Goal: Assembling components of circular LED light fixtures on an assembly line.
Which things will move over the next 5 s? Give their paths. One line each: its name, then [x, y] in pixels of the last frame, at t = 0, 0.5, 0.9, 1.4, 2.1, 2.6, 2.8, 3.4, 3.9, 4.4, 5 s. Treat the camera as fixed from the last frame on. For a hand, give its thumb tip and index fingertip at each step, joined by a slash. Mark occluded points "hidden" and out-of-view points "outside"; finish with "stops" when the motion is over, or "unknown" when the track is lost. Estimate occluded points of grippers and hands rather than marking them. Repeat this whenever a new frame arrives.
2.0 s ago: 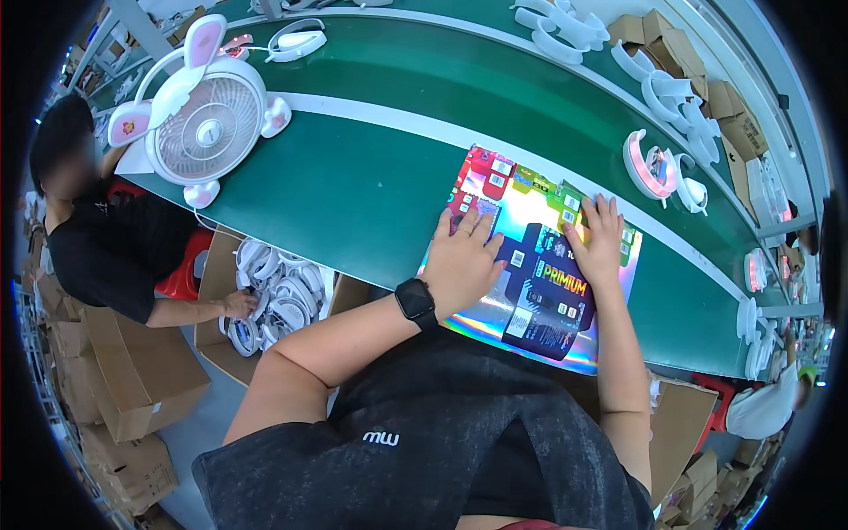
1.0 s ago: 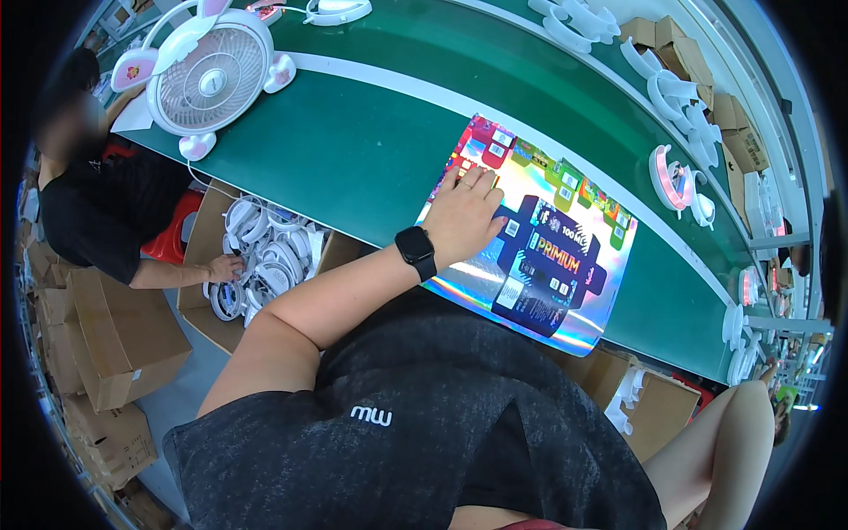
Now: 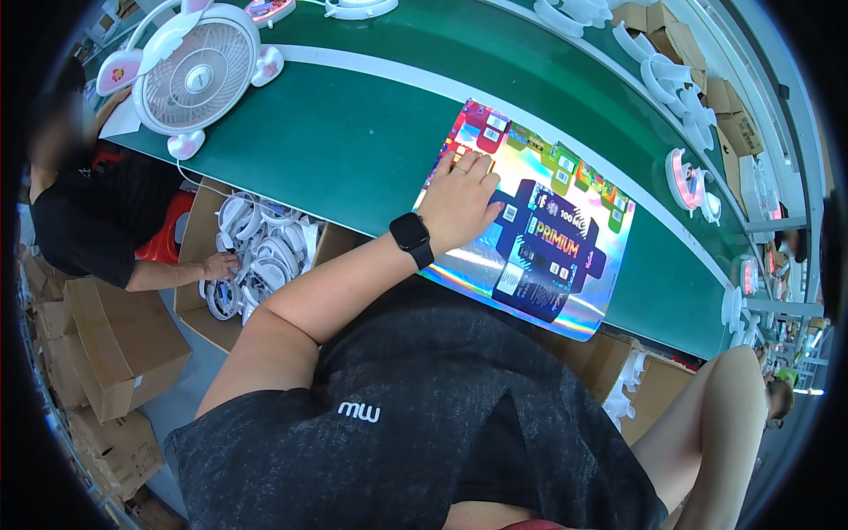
pink glowing LED ring housing: [270, 11] [270, 11] [270, 11] [270, 11] [270, 11] [270, 11] [270, 11] [472, 89] [509, 190] [491, 191] [506, 210]
white G-shaped lamp front shell: [363, 7] [363, 7] [363, 7] [363, 7] [363, 7] [363, 7] [363, 7] [570, 102] [585, 210] stops
left hand: [497, 206]/[492, 182] [495, 205]/[491, 180] [496, 206]/[494, 180] [493, 203]/[489, 177] [487, 204]/[486, 175] [442, 118]/[440, 89] [364, 53]/[354, 23] [437, 181]/[436, 166] [467, 224]/[456, 214] [486, 263]/[495, 251] [487, 239]/[479, 232]
right hand: [644, 422]/[690, 463] [629, 374]/[675, 394] [623, 333]/[667, 340] [622, 285]/[658, 279] [657, 216]/[682, 206] [602, 90]/[620, 77] [587, 47]/[602, 35] [568, 160]/[571, 147] [545, 270]/[563, 268] [499, 267]/[507, 248] [499, 254]/[504, 249]

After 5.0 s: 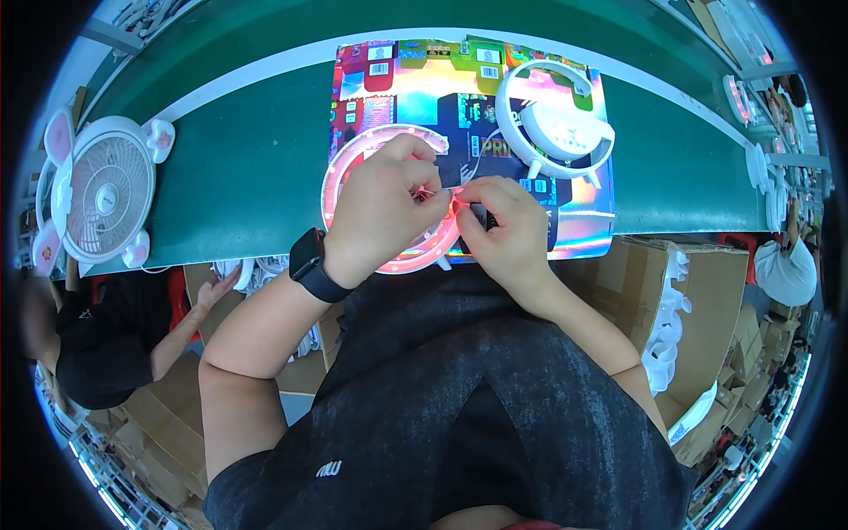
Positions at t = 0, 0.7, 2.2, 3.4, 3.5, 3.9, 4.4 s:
pink glowing LED ring housing: [391, 199] [395, 197] [390, 195] [388, 141] stops
translucent white C-shaped diffuser: [757, 166] [757, 166] [757, 166] [757, 166] [760, 169] [735, 153] [735, 153]
left hand: [441, 199]/[429, 194] [432, 202]/[442, 185] [417, 183]/[422, 171] [640, 239]/[658, 211] [656, 248]/[670, 218] [662, 252]/[672, 208] [662, 268]/[671, 225]
right hand: [465, 208]/[468, 199] [462, 210]/[462, 200] [433, 210]/[445, 197] [737, 171]/[754, 168] [733, 156]/[747, 153] [749, 161]/[760, 166] [745, 174]/[769, 180]

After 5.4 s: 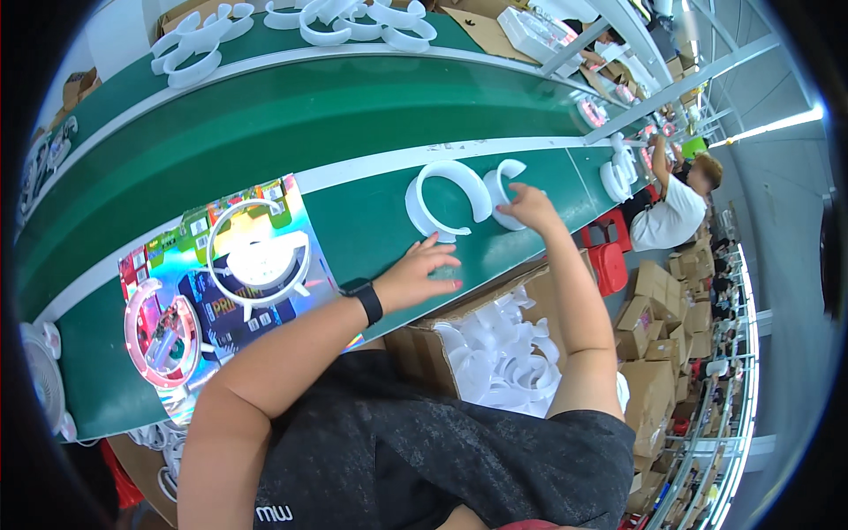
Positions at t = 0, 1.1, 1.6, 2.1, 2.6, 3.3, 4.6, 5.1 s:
pink glowing LED ring housing: [163, 337] [163, 337] [163, 337] [199, 337] [201, 338] [254, 359] [250, 356] [241, 352]
translucent white C-shaped diffuser: [448, 200] [217, 302] [228, 286] [170, 349] [176, 355] [233, 370] [211, 378] [213, 376]
left hand: [458, 290]/[458, 268] [230, 376]/[230, 341] [253, 369]/[237, 341] [160, 348]/[155, 333] [160, 355]/[160, 333] [209, 332]/[196, 317] [241, 350]/[217, 309] [219, 325]/[204, 289]
right hand: [505, 206]/[509, 192] [294, 347]/[272, 342] [272, 325]/[267, 303] [229, 379]/[197, 372] [238, 391]/[211, 380] [252, 318]/[251, 303] [244, 396]/[211, 342] [249, 406]/[210, 344]

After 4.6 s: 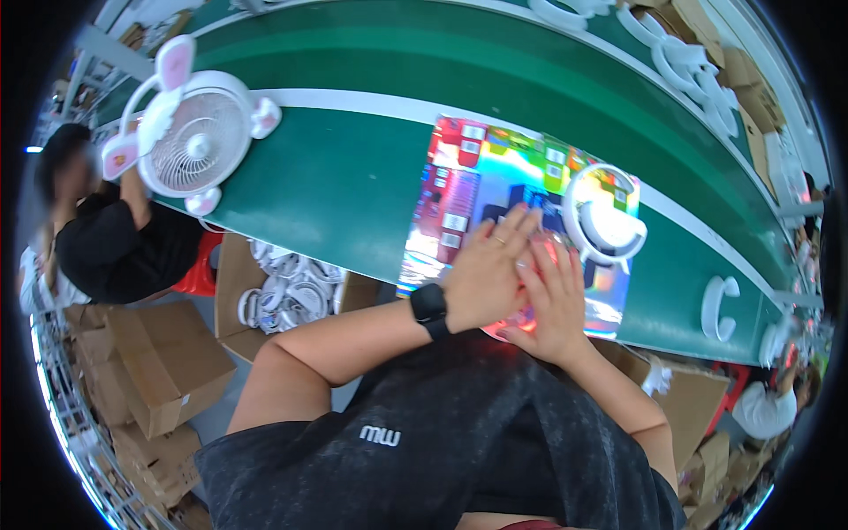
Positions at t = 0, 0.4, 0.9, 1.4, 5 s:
pink glowing LED ring housing: [527, 289] [518, 283] [519, 282] [523, 281] [685, 137]
translucent white C-shaped diffuser: [525, 294] [513, 287] [513, 288] [519, 284] [683, 136]
left hand: [530, 281]/[537, 235] [517, 245]/[522, 207] [517, 214]/[501, 225] [517, 224]/[512, 234] unknown
right hand: [501, 318]/[523, 259] [496, 329]/[523, 261] [506, 324]/[504, 301] [514, 329]/[504, 310] [538, 218]/[542, 200]

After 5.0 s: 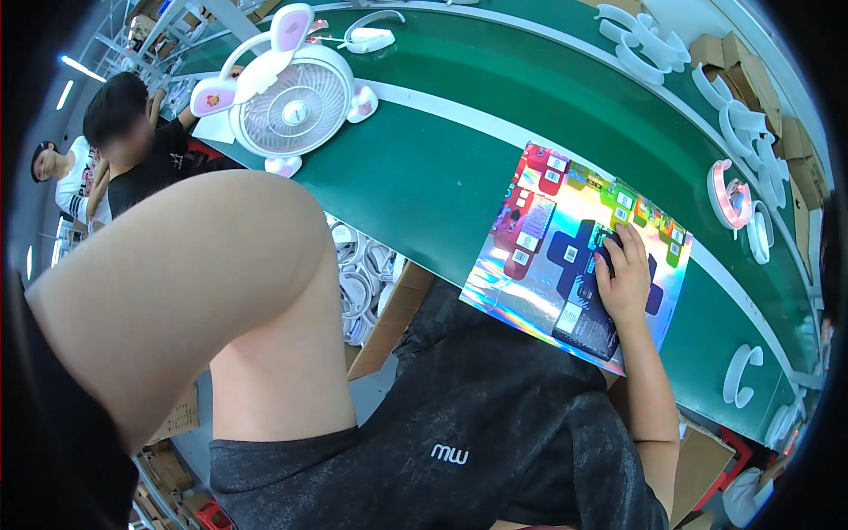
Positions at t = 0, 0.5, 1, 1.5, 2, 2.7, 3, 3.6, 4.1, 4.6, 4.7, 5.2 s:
pink glowing LED ring housing: [315, 29] [315, 29] [315, 29] [315, 29] [315, 29] [469, 57] [516, 173] [572, 272] [564, 281] [557, 285] [556, 286] [547, 285]
white G-shaped lamp front shell: [372, 33] [372, 33] [372, 33] [424, 39] [445, 53] [595, 108] [663, 208] [655, 281] stops
right hand: [601, 258]/[609, 242] [594, 259]/[604, 244] [590, 208]/[590, 186] [433, 68]/[428, 44] [470, 76]/[472, 66] [611, 141]/[613, 128] [667, 266]/[677, 255] [603, 343]/[613, 322] [565, 321]/[577, 300] [566, 320]/[576, 305] [566, 319]/[576, 305] [569, 312]/[575, 307]

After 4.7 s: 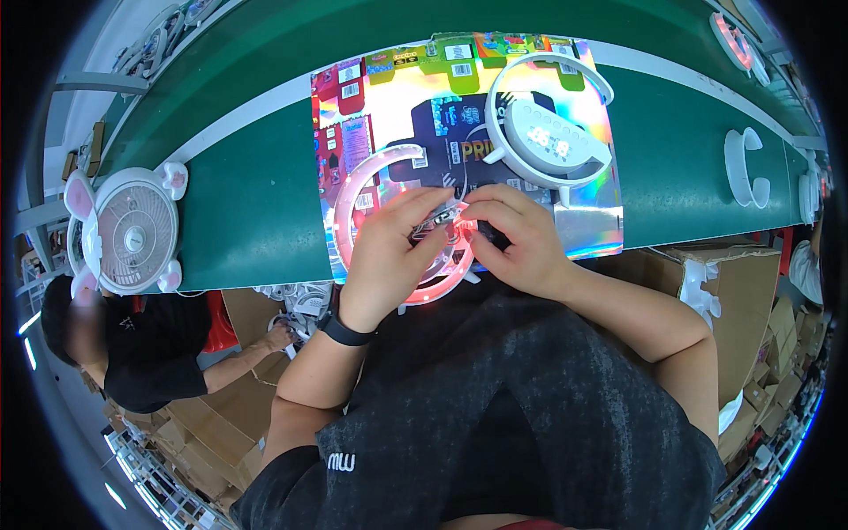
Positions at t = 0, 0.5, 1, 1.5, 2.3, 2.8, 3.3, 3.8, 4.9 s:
translucent white C-shaped diffuser: [746, 168] [746, 168] [746, 168] [746, 168] [744, 156] [572, 109] [305, 227] [378, 224] [390, 268]
pink glowing LED ring housing: [404, 225] [403, 225] [403, 225] [402, 225] [419, 208] [352, 235] [352, 235] [419, 207] [434, 232]
left hand: [444, 226]/[445, 199] [443, 222]/[453, 200] [442, 224]/[454, 200] [447, 221]/[456, 197] [453, 201]/[461, 185] [499, 190]/[465, 95] [424, 231]/[409, 132] [438, 255]/[366, 173] [432, 228]/[401, 166]
right hand: [472, 236]/[469, 214] [469, 226]/[470, 217] [473, 237]/[478, 228] [474, 234]/[475, 223] [733, 172]/[745, 157] [668, 164]/[653, 130] [459, 237]/[449, 182] [480, 260]/[441, 239] [496, 292]/[481, 257]

